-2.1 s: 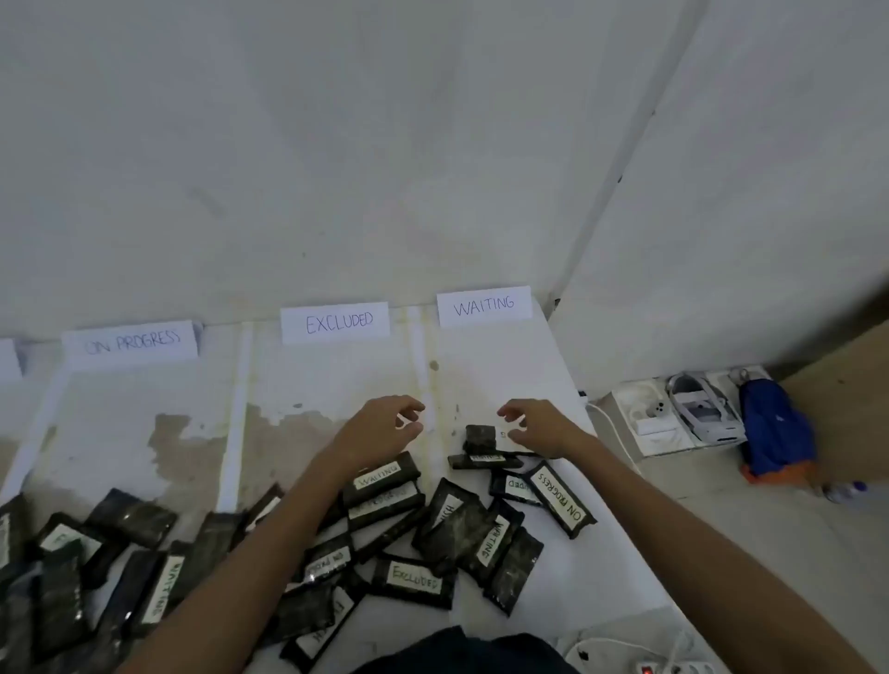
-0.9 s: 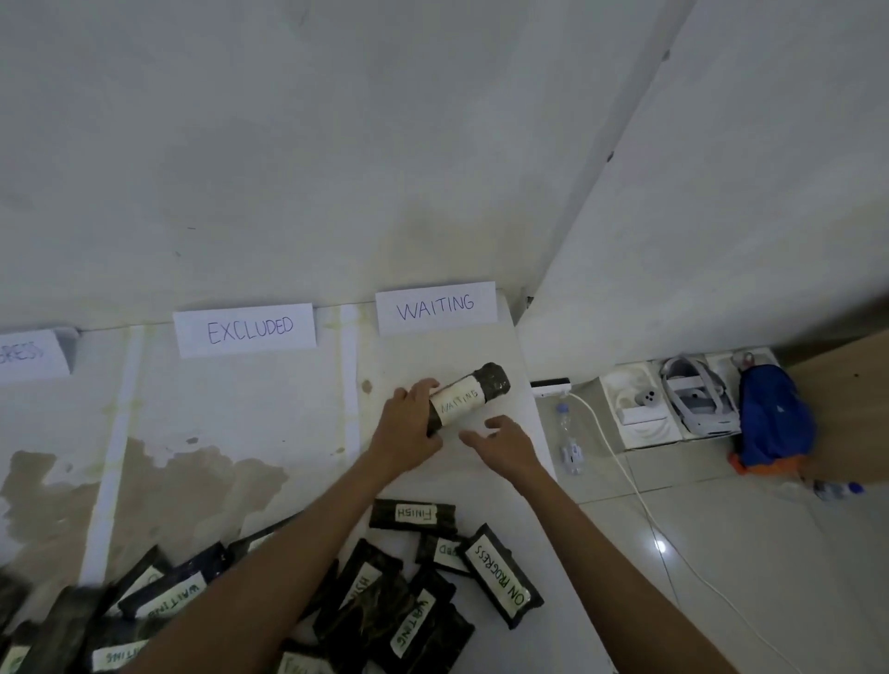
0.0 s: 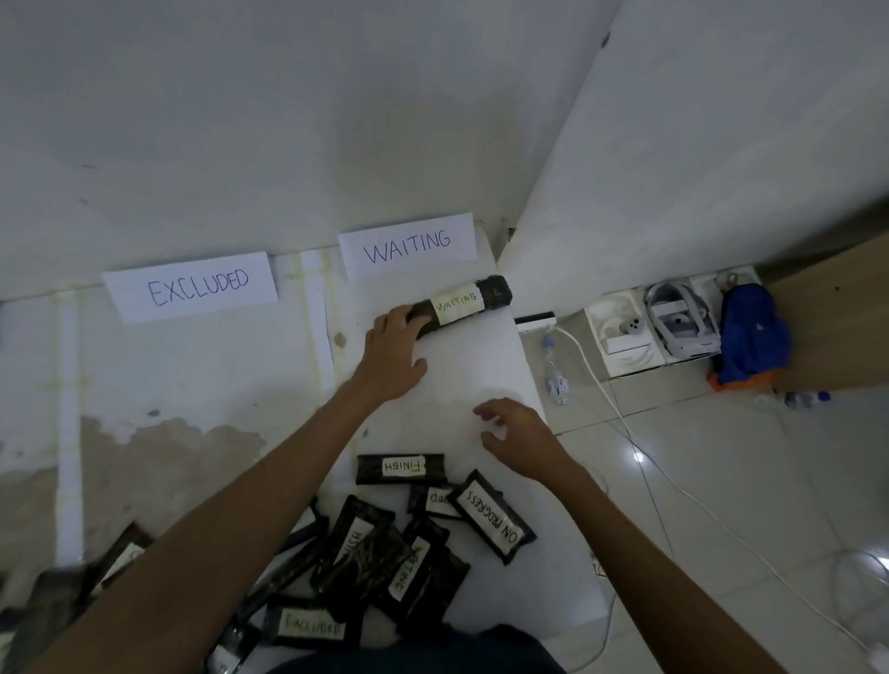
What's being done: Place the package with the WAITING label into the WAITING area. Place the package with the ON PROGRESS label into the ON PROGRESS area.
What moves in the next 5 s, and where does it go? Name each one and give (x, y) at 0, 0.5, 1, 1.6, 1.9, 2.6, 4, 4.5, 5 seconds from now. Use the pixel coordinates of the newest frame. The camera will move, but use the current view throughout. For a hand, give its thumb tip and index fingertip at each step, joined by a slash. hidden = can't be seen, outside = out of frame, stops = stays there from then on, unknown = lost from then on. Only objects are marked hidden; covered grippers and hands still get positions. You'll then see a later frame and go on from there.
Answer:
wide black ON PROGRESS package: (492, 516) (489, 517) (440, 473) (179, 534) (5, 565) outside outside stops
left hand: (424, 358)/(423, 314) (421, 393)/(425, 347) (444, 483)/(431, 425) (175, 560)/(174, 493) (3, 587)/(2, 520) outside outside outside outside
right hand: (482, 433)/(475, 409) (472, 513)/(471, 464) (451, 456)/(465, 445) (211, 532)/(245, 485) (48, 588)/(89, 523) outside outside outside outside

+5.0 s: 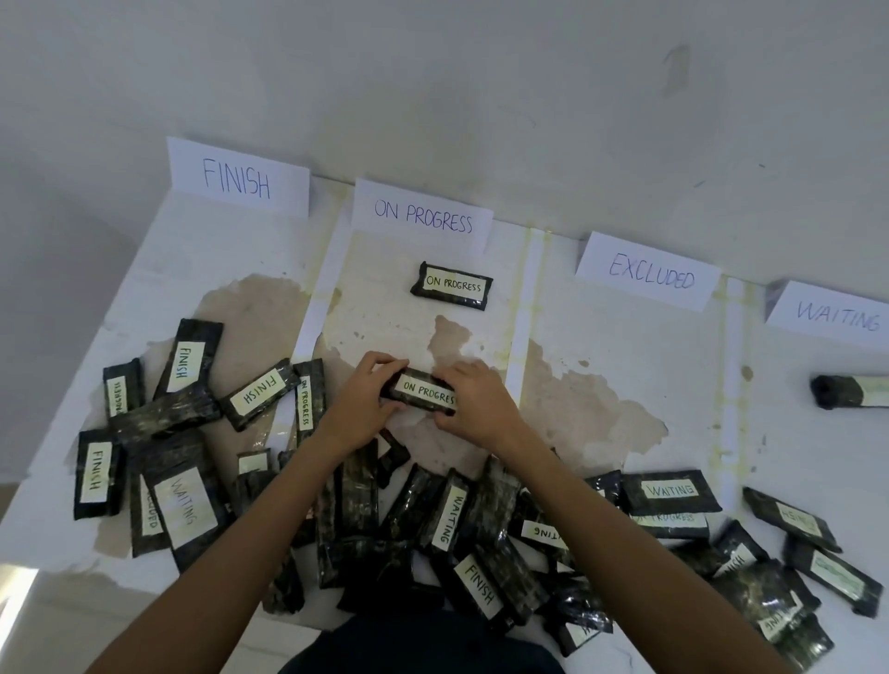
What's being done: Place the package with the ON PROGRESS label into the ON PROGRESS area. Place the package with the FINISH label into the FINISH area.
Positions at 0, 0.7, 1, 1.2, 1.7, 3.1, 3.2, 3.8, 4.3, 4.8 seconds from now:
black ON PROGRESS package: (424, 392) (368, 274) stops
black FINISH package: (368, 435) (368, 435) (368, 435) (368, 435) (378, 436) (270, 253) stops
black FINISH package: (258, 393) (258, 393) (258, 393) (258, 393) (258, 393) (258, 393) (258, 393) (254, 397) (248, 343) (196, 292)
left hand: (401, 404)/(403, 357) (375, 347)/(361, 313) (356, 372)/(371, 345) (337, 416)/(371, 395) (331, 456)/(363, 417) (244, 270)/(253, 228) (246, 266)/(257, 227) (236, 287)/(246, 250) (216, 366)/(190, 315) (199, 323)/(189, 275)
right hand: (434, 414)/(435, 373) (380, 285)/(382, 259) (385, 309)/(378, 278) (404, 365)/(394, 336) (428, 414)/(421, 377) (306, 356)/(299, 336) (296, 356)/(288, 337) (283, 390)/(266, 372) (251, 355)/(270, 341) (194, 311)/(206, 304)

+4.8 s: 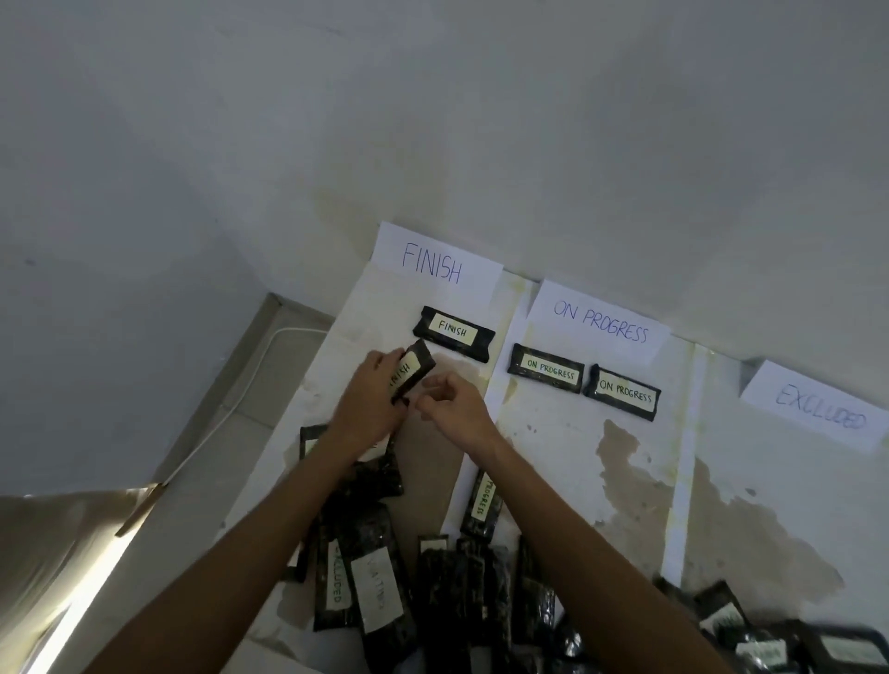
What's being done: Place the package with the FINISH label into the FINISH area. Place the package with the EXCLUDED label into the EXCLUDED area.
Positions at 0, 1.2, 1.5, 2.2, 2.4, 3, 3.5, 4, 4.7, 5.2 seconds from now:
black FINISH package: (406, 371) (384, 313) stops
black FINISH package: (372, 447) (378, 435) (399, 420) (440, 379) stops
black EXCLUDED package: (367, 481) (367, 481) (367, 481) (367, 481) (367, 481) (390, 504) (431, 483) (477, 518) (674, 519) (761, 471)
left hand: (404, 401)/(399, 353) (347, 428)/(396, 416) (372, 410)/(403, 391) (412, 393)/(421, 348) (364, 419)/(372, 385) (352, 476)/(356, 452) (396, 493)/(396, 464) (456, 515)/(456, 509) (627, 510)/(629, 463) (712, 484)/(718, 446)
right hand: (414, 394)/(420, 387) (464, 445)/(459, 439) (463, 449)/(457, 442) (461, 444)/(456, 432) (409, 473)/(399, 449) (422, 504)/(413, 482) (458, 502)/(448, 490) (480, 560)/(495, 494) (687, 551)/(694, 490) (775, 498)/(771, 457)

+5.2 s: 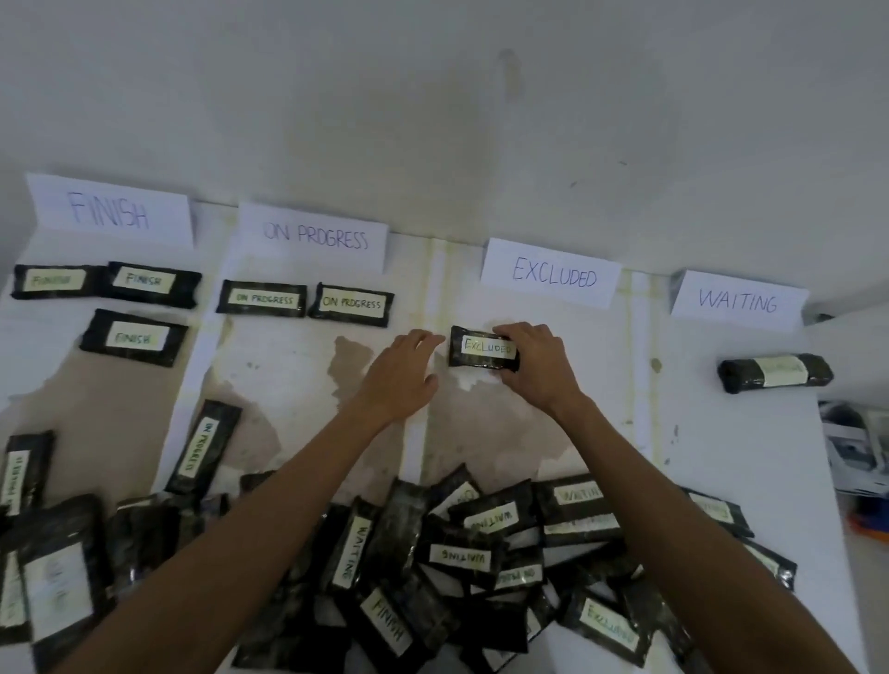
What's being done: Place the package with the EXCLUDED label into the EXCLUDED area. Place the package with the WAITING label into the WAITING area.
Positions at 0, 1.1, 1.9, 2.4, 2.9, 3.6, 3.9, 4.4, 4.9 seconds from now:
black EXCLUDED package: (488, 349) (487, 320) stops
flat black WAITING package: (493, 516) (493, 516) (497, 458) (493, 449) (570, 455) (668, 375) (673, 365) stops
left hand: (431, 374)/(439, 334) (441, 440)/(454, 408) (486, 474)/(473, 425) (521, 494)/(497, 424) (581, 487)/(576, 423) (679, 414)/(686, 354) (682, 403)/(696, 343) (677, 386)/(684, 334) (672, 437)/(680, 403)
right hand: (503, 372)/(497, 333) (508, 457)/(483, 441) (504, 472)/(517, 454) (509, 467)/(504, 476) (603, 481)/(596, 486) (726, 472)/(717, 466) (719, 480)/(709, 473) (707, 531)/(695, 488) (704, 529)/(690, 478)

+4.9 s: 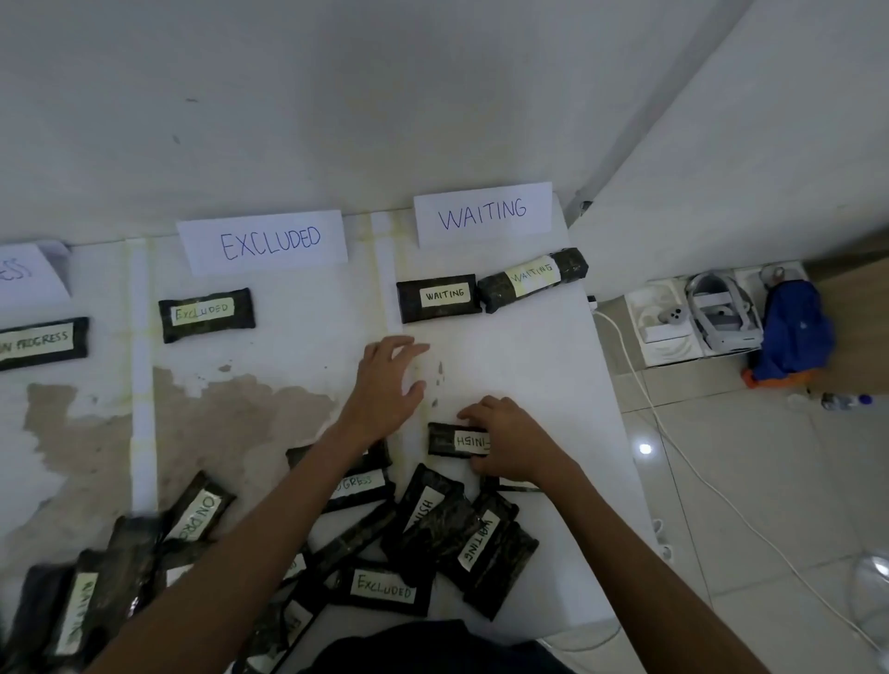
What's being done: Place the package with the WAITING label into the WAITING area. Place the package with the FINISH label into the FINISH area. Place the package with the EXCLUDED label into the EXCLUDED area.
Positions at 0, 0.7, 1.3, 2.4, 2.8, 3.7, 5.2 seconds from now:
slim black FINISH package: (465, 441) (420, 429) (216, 498) outside outside stops
left hand: (420, 380)/(423, 342) (405, 468)/(390, 416) (187, 540)/(187, 481) outside outside outside outside
right hand: (470, 462)/(460, 413) (409, 434)/(415, 430) (242, 532)/(255, 450) outside outside outside outside

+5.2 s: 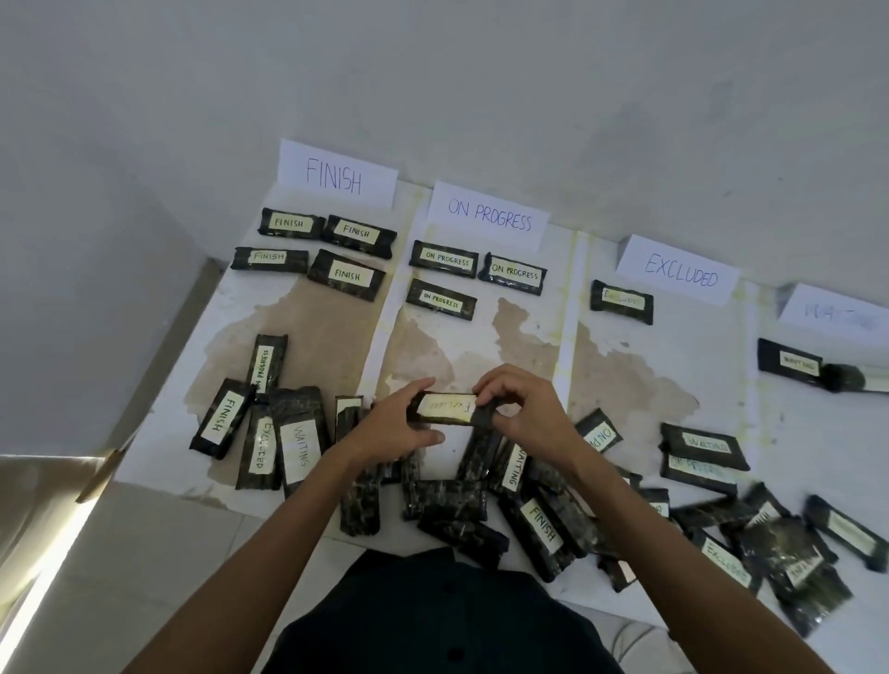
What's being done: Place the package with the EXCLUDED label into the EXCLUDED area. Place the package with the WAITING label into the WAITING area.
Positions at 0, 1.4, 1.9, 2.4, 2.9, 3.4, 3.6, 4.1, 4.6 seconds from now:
black EXCLUDED package: (450, 409) (623, 408) (710, 334) (695, 327) stops
flat black WAITING package: (704, 446) (704, 446) (704, 446) (704, 446) (702, 447) (794, 409) (802, 407) (810, 408) (810, 408)
black package with green ON PROGRESS label: (700, 474) (700, 474) (700, 474) (700, 474) (700, 474) (700, 474) (700, 474) (703, 468) (679, 438)
left hand: (446, 434)/(439, 376) (645, 393)/(640, 361) (669, 351)/(677, 324) (675, 354)/(683, 327) (670, 426)/(678, 409) (731, 411)/(740, 393) (741, 408)/(748, 390) (708, 482)/(703, 439) (659, 458)/(671, 417)
right hand: (487, 416)/(477, 406) (660, 434)/(637, 388) (729, 358)/(727, 325) (715, 350)/(712, 309) (714, 468)/(696, 430) (805, 427)/(795, 396) (807, 423)/(803, 394) (752, 451)/(741, 413) (725, 439)/(717, 408)

